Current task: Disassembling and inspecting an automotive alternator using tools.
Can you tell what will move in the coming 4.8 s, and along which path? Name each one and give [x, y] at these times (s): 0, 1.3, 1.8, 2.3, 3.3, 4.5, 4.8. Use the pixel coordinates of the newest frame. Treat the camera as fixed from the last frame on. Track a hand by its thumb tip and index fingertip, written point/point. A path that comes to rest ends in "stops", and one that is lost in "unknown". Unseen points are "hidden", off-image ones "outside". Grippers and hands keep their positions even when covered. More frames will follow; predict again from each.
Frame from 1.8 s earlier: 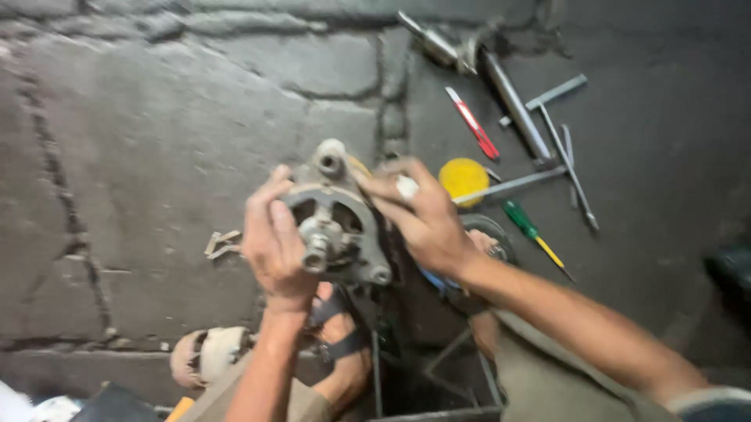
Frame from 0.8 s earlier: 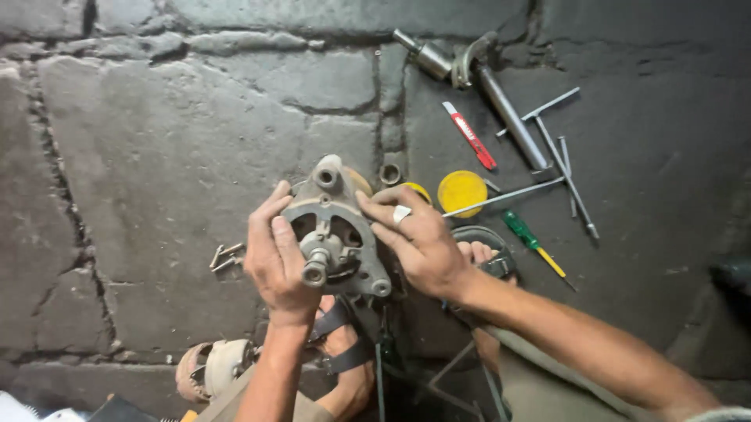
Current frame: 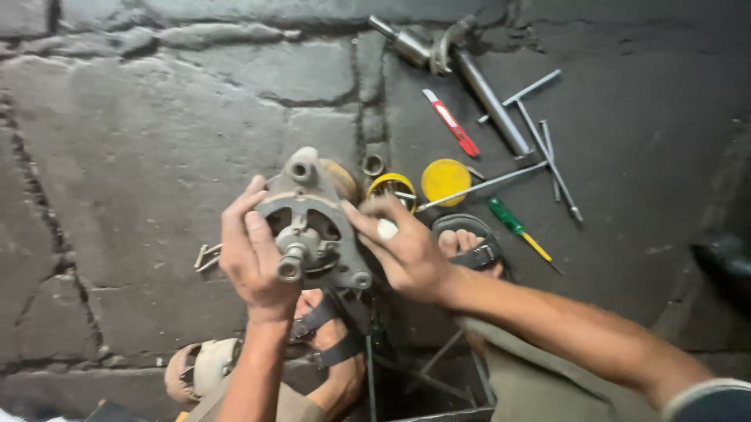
grey metal alternator: [305, 232] [311, 224] [302, 221] [308, 216] [328, 210] [335, 201] [335, 202]
small dark sandpaper piece: hidden hidden [378, 209] hidden hidden hidden [398, 190]
left hand: [254, 214]/[263, 191] [245, 221]/[258, 205] [237, 229]/[256, 214] [241, 227]/[251, 206] [271, 203]/[276, 185] [279, 194]/[283, 179] [278, 195]/[278, 177]
right hand: [371, 241]/[351, 211] [384, 242]/[358, 218] [405, 233]/[371, 213] [406, 248]/[369, 228] [441, 265]/[388, 237] [429, 270]/[387, 226] [419, 251]/[384, 219]

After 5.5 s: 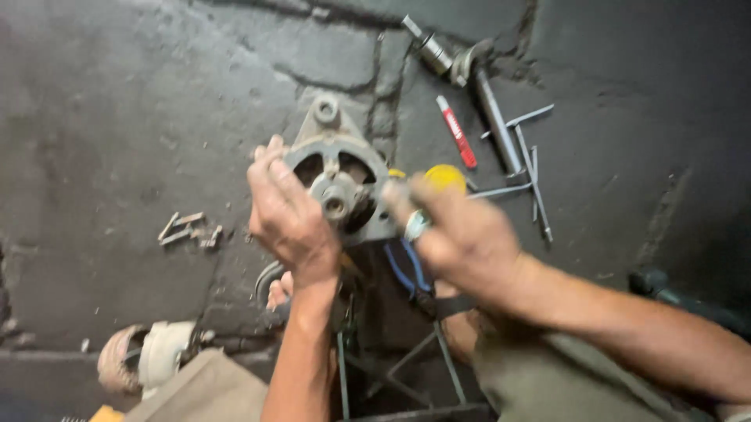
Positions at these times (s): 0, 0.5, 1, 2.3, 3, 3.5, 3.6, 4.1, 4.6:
small dark sandpaper piece: hidden hidden [403, 170] hidden hidden [564, 121] [567, 116] [591, 120] [585, 134]
left hand: [273, 163]/[275, 147] [275, 164]/[276, 147] [276, 158]/[275, 142] [272, 165]/[272, 147] [276, 164]/[275, 147] [275, 163]/[277, 147] [275, 163]/[276, 146] [335, 164]/[315, 130] [457, 183]/[416, 115]
right hand: [409, 253]/[381, 215] [409, 251]/[382, 213] [402, 236]/[378, 207] [410, 259]/[384, 210] [500, 170]/[463, 138] [580, 149]/[571, 116] [582, 144]/[573, 113] [601, 146]/[597, 118] [595, 158]/[592, 131]

